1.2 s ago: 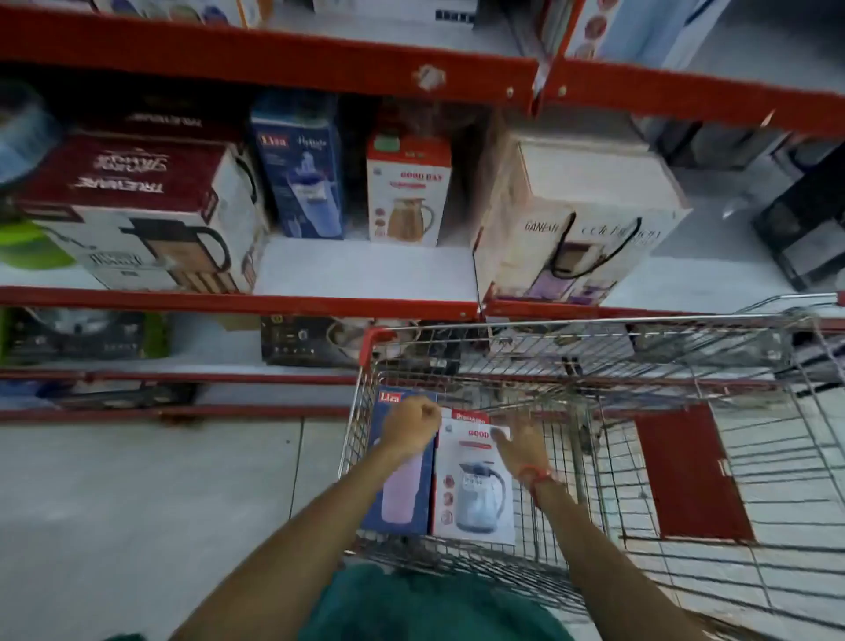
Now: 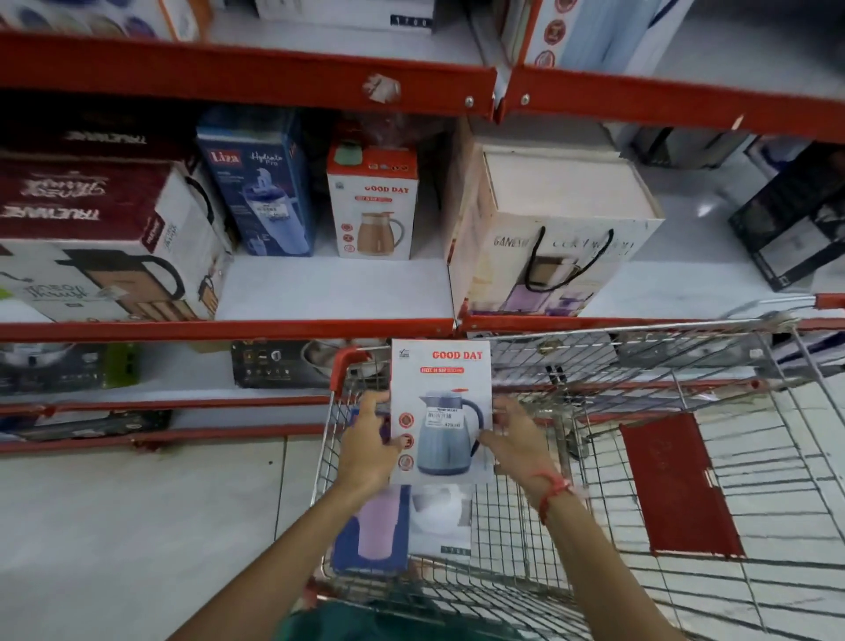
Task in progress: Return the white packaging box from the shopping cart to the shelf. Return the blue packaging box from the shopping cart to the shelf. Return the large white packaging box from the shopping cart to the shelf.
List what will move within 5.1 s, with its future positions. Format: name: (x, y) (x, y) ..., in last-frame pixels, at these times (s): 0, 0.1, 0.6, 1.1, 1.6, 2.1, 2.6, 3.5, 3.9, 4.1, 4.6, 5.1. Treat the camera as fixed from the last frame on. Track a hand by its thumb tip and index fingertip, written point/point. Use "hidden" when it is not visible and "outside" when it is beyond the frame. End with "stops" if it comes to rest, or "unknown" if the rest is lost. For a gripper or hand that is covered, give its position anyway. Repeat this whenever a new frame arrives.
white and orange Good Day jug box: (441, 411) (424, 382) (379, 239) stops
blue Liza tumbler box: (375, 518) (375, 518) (375, 518) (375, 518) (382, 495) (374, 434) (265, 299) (254, 233) stops
large white Rishabh casserole box: (436, 518) (436, 518) (436, 518) (436, 518) (436, 518) (436, 518) (436, 518) (436, 518) (384, 435) (409, 449) (424, 450) (409, 440)
left hand: (405, 436)/(392, 399) (388, 416)/(369, 377) (346, 278)/(321, 243) (335, 312)/(324, 289) (368, 479)/(343, 448) (339, 442)/(334, 395) (236, 350)/(202, 304) (257, 335)/(227, 299) (361, 433)/(369, 410) (385, 474)/(375, 454) (386, 487)/(375, 477) (348, 459)/(344, 435)
right hand: (478, 430)/(485, 405) (461, 409)/(472, 384) (413, 283)/(431, 265) (417, 312)/(428, 293) (397, 466)/(399, 477) (399, 439)/(397, 409) (290, 319)/(315, 287) (325, 325)/(323, 304) (427, 459)/(433, 441) (447, 480)/(475, 458) (456, 474)/(473, 453) (489, 448)/(488, 399)

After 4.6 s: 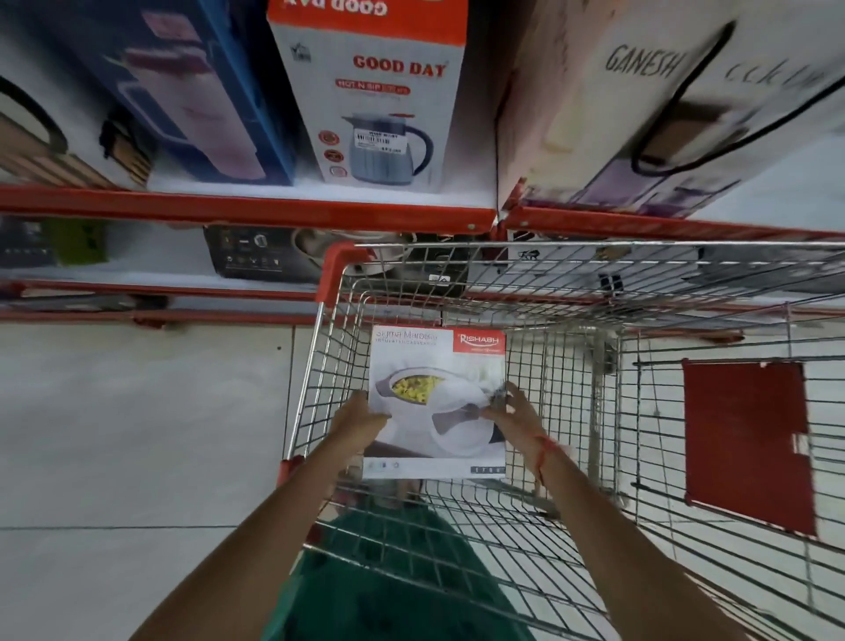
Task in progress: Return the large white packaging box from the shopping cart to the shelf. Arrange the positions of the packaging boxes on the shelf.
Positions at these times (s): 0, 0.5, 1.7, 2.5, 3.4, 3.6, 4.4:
white and orange Good Day jug box: (374, 90) (374, 90) (374, 90) (374, 90) (345, 38) (354, 51) (326, 47)
blue Liza tumbler box: (178, 86) (178, 86) (178, 86) (146, 21) (82, 33) stops
large white Rishabh casserole box: (436, 402) (415, 416) hidden hidden hidden hidden hidden
left hand: (389, 416)/(377, 400) (321, 425)/(315, 394) unknown
right hand: (475, 410)/(497, 383) (533, 426)/(540, 351) unknown

